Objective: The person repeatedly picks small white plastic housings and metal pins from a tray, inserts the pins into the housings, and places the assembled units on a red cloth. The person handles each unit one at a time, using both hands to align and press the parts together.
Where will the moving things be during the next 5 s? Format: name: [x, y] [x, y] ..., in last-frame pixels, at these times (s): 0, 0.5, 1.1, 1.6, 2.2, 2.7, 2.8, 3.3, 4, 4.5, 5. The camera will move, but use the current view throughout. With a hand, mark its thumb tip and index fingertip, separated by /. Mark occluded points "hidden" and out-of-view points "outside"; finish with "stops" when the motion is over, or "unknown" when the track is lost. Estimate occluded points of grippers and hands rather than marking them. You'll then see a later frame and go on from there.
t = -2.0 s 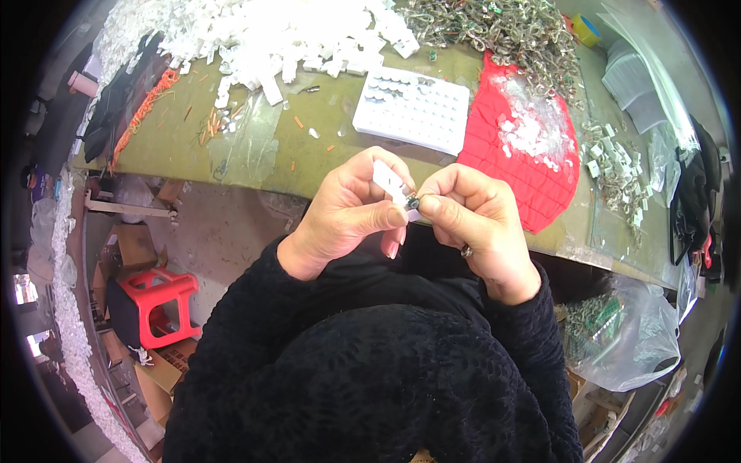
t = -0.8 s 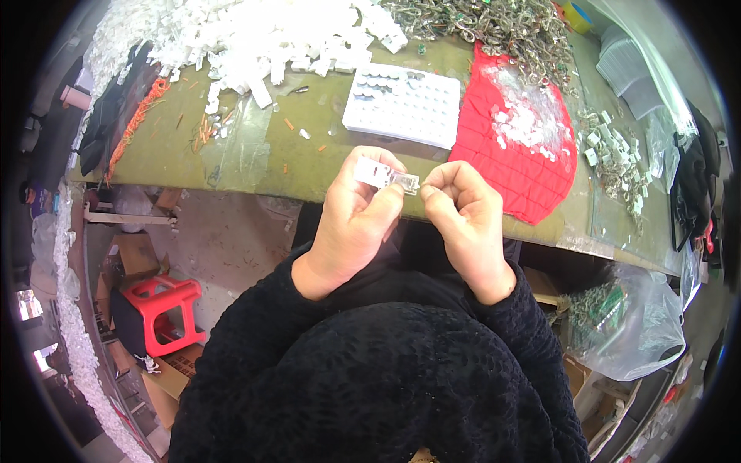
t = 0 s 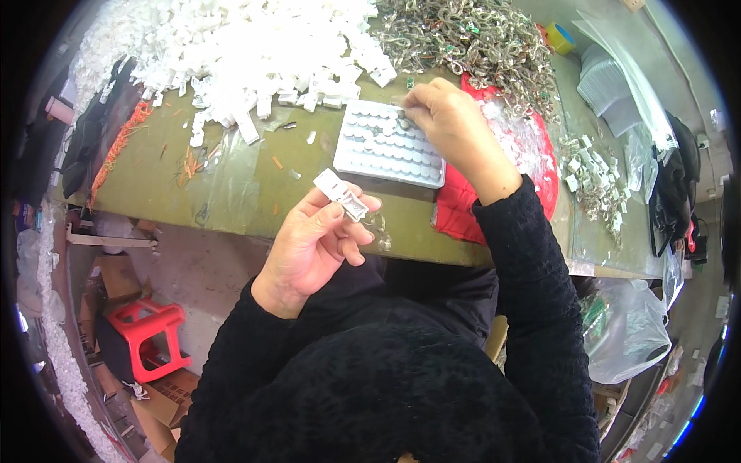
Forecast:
white hinged plastic housing: [342, 194] [349, 187] [360, 193] [371, 200] [371, 215] [344, 194] [344, 191] [345, 187] [364, 206] [387, 240] [390, 277]
metallic chain with small circuit board: hidden [369, 232] [370, 242] [383, 248] [379, 260] [360, 239] [358, 239] [363, 234] [375, 261] [384, 279] [402, 278]
silver button cell: [402, 113] [399, 124] [372, 180] [367, 211] [354, 208] [344, 207] [343, 204] [347, 200] hidden hidden hidden
silver button cell: hidden hidden hidden hidden hidden hidden hidden hidden [362, 218] [374, 254] [386, 288]
left hand: [333, 202]/[353, 188] [336, 196]/[359, 184] [344, 197]/[364, 185] [359, 203]/[374, 201] [363, 227]/[381, 218] [326, 202]/[353, 194] [325, 200]/[352, 192] [331, 196]/[357, 186] [350, 214]/[368, 212] [376, 253]/[390, 243] [377, 283]/[391, 278]
right hand: [410, 108]/[411, 104] [411, 126]/[409, 117] [393, 185]/[398, 170] [385, 216]/[384, 204] [367, 231]/[387, 220] [380, 154]/[383, 148] [386, 155]/[390, 148] [393, 162]/[400, 151] [374, 223]/[382, 213] [382, 256]/[383, 227] [407, 276]/[401, 269]

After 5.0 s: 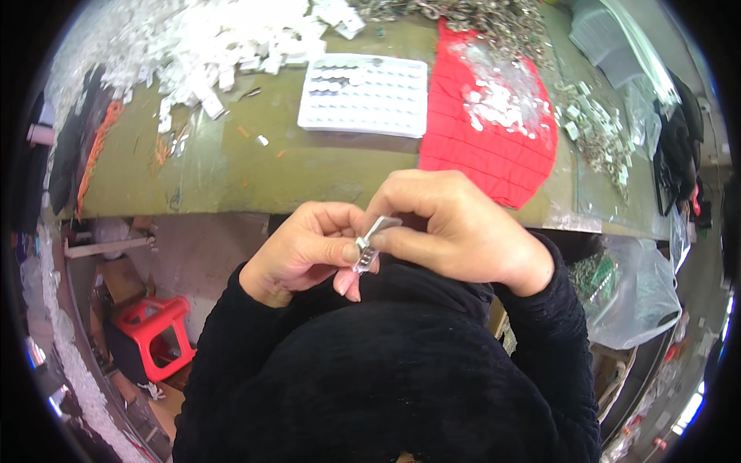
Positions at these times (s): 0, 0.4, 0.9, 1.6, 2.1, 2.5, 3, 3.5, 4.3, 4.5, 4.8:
white hinged plastic housing: [369, 241] [389, 230] [408, 187] [396, 194] [411, 197] [418, 199] [466, 166] [472, 162] hidden hidden hidden
metallic chain with small circuit board: [384, 240] [401, 237] [422, 234] [428, 219] [419, 242] [422, 244] [465, 221] [469, 212] hidden hidden hidden
small clear plastic tab: hidden hidden hidden hidden [503, 132] [431, 184] [483, 155] [490, 162] hidden hidden hidden
left hand: [355, 248]/[373, 242] [383, 213]/[398, 219] [409, 209]/[416, 169] [380, 187]/[401, 179] [396, 187]/[420, 187] [401, 180]/[426, 189] [449, 145]/[467, 159] [462, 143]/[479, 157] [462, 170]/[458, 164] [427, 166]/[429, 165] [427, 195]/[429, 191]
right hand: [388, 238]/[380, 230] [414, 246]/[408, 225] [427, 214]/[423, 177] [512, 150]/[511, 142] [507, 139]/[508, 132] [439, 187]/[438, 184] [501, 157]/[498, 158] [501, 169]/[505, 167] [470, 199]/[471, 167] [601, 130]/[606, 111] [514, 61]/[521, 60]

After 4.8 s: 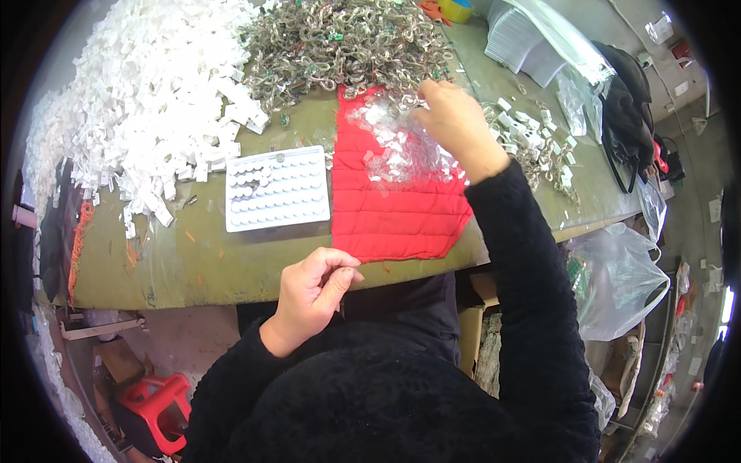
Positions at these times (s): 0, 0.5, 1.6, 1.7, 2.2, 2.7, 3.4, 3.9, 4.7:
metallic chain with small circuit board: hidden [428, 108] [332, 281] [333, 282] [329, 295] [357, 310] [295, 291] [339, 299] [338, 327]
white hinged plastic housing: hidden hidden hidden hidden hidden hidden [248, 235] [265, 250] [263, 276]
left hand: [347, 268]/[350, 263] [350, 272]/[348, 252] [321, 278]/[320, 271] [321, 280]/[324, 274] [315, 291]/[316, 289] [148, 208]/[156, 193] [251, 247]/[256, 222] [280, 272]/[281, 243] [288, 314]/[282, 263]
right hand: [419, 105]/[427, 101] [426, 111]/[426, 101] [331, 290]/[341, 268] [333, 294]/[342, 277] [335, 307]/[330, 296] [334, 291]/[329, 282] [263, 257]/[257, 251] [301, 259]/[301, 259] [302, 278]/[292, 278]

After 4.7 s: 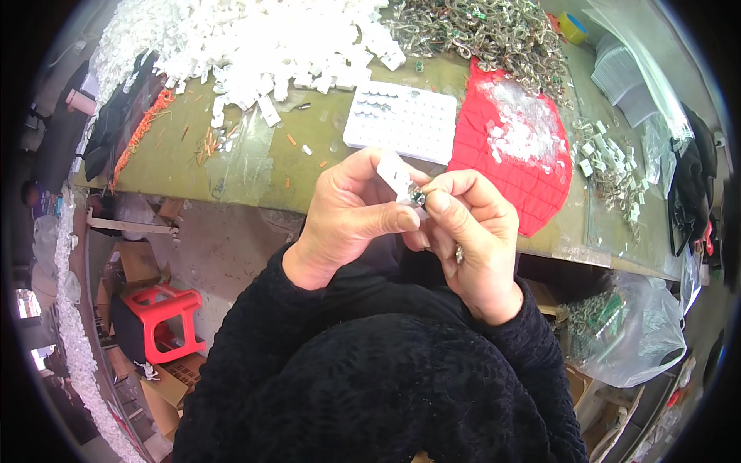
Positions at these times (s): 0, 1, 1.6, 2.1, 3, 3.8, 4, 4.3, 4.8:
metallic chain with small circuit board: [459, 251] hidden [446, 220] hidden hidden hidden hidden hidden [391, 234]
white hinged plastic housing: [398, 179] [392, 178] [395, 180] [397, 182] [389, 188] [381, 180] [386, 184] [385, 186] [349, 172]
left hand: [417, 222]/[416, 176] [404, 188]/[411, 171] [407, 185]/[413, 174] [401, 186]/[416, 181] [403, 202]/[406, 185] [384, 182]/[401, 176] [392, 187]/[409, 181] [396, 193]/[406, 183] [340, 174]/[371, 168]
right hand: [442, 191]/[428, 191] [428, 204]/[432, 201] [429, 206]/[437, 199] [425, 204]/[423, 206] [424, 210]/[440, 215] [419, 211]/[431, 208] [416, 215]/[432, 212] [422, 209]/[437, 204] [442, 217]/[435, 193]

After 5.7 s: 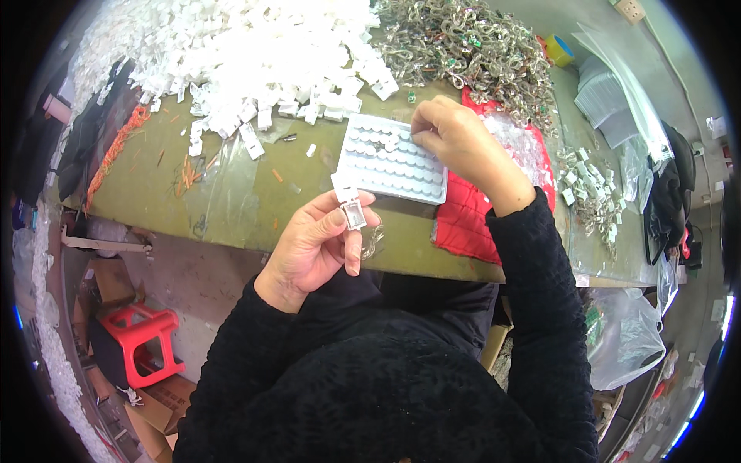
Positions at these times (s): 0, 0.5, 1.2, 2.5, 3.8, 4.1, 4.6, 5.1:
metallic chain with small circuit board: [372, 242] [372, 242] [374, 233] [371, 245] [370, 267] [367, 255] [374, 242] [371, 250]
white hinged plastic housing: [348, 201] [348, 202] [352, 198] [351, 196] [367, 225] [359, 210] [360, 204] [360, 201]
silver button cell: hidden hidden hidden [402, 147] [363, 241] [361, 220] [363, 214] [364, 213]
silver button cell: hidden hidden hidden hidden hidden hidden [398, 148] [388, 177]
left hand: [336, 209]/[364, 197] [337, 212]/[364, 196] [343, 209]/[368, 194] [340, 206]/[361, 196] [359, 245]/[373, 228] [345, 218]/[364, 211] [350, 212]/[367, 203] [349, 209]/[365, 202]
right hand: [422, 136]/[421, 128] [413, 137]/[409, 126] [418, 137]/[415, 128] [412, 148]/[413, 139] [360, 246]/[379, 232] [406, 146]/[407, 137] [410, 147]/[412, 142] [399, 180]/[403, 172]

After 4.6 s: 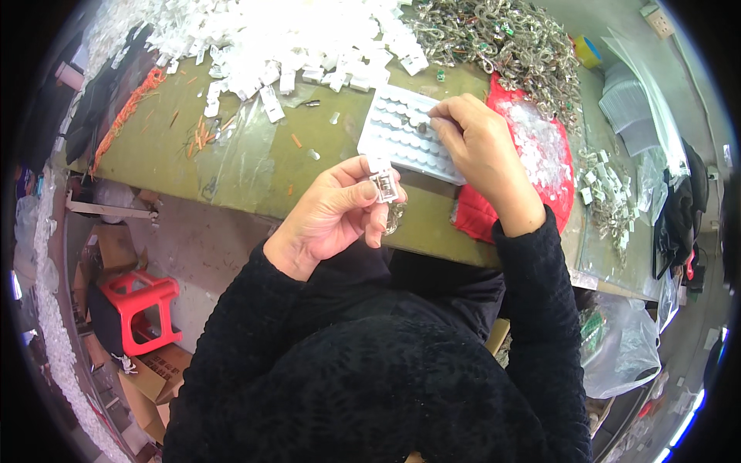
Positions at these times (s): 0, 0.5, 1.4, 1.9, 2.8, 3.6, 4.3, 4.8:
metallic chain with small circuit board: [394, 215] [390, 224] [389, 273] [407, 299] [449, 280] [443, 281] [452, 290] [449, 285]
white hinged plastic housing: [382, 175] [383, 172] [398, 227] [412, 269] [451, 238] [446, 250] [460, 257] [455, 250]
silver button cell: [425, 124] [414, 151] [392, 239] hidden hidden hidden hidden hidden
small clear plastic tab: hidden hidden hidden hidden hidden [533, 187] [479, 246] hidden
left hand: [372, 181]/[389, 175] [371, 179]/[387, 174] [391, 244]/[404, 233] [407, 265]/[410, 262] [444, 247]/[455, 229] [444, 239]/[459, 236] [452, 242]/[467, 247] [448, 235]/[462, 240]
right hand: [437, 123]/[439, 119] [424, 154]/[429, 146] [395, 237]/[389, 203] [433, 290]/[433, 271] [462, 268]/[472, 237] [535, 197]/[536, 193] [486, 252]/[493, 241] [514, 232]/[521, 219]

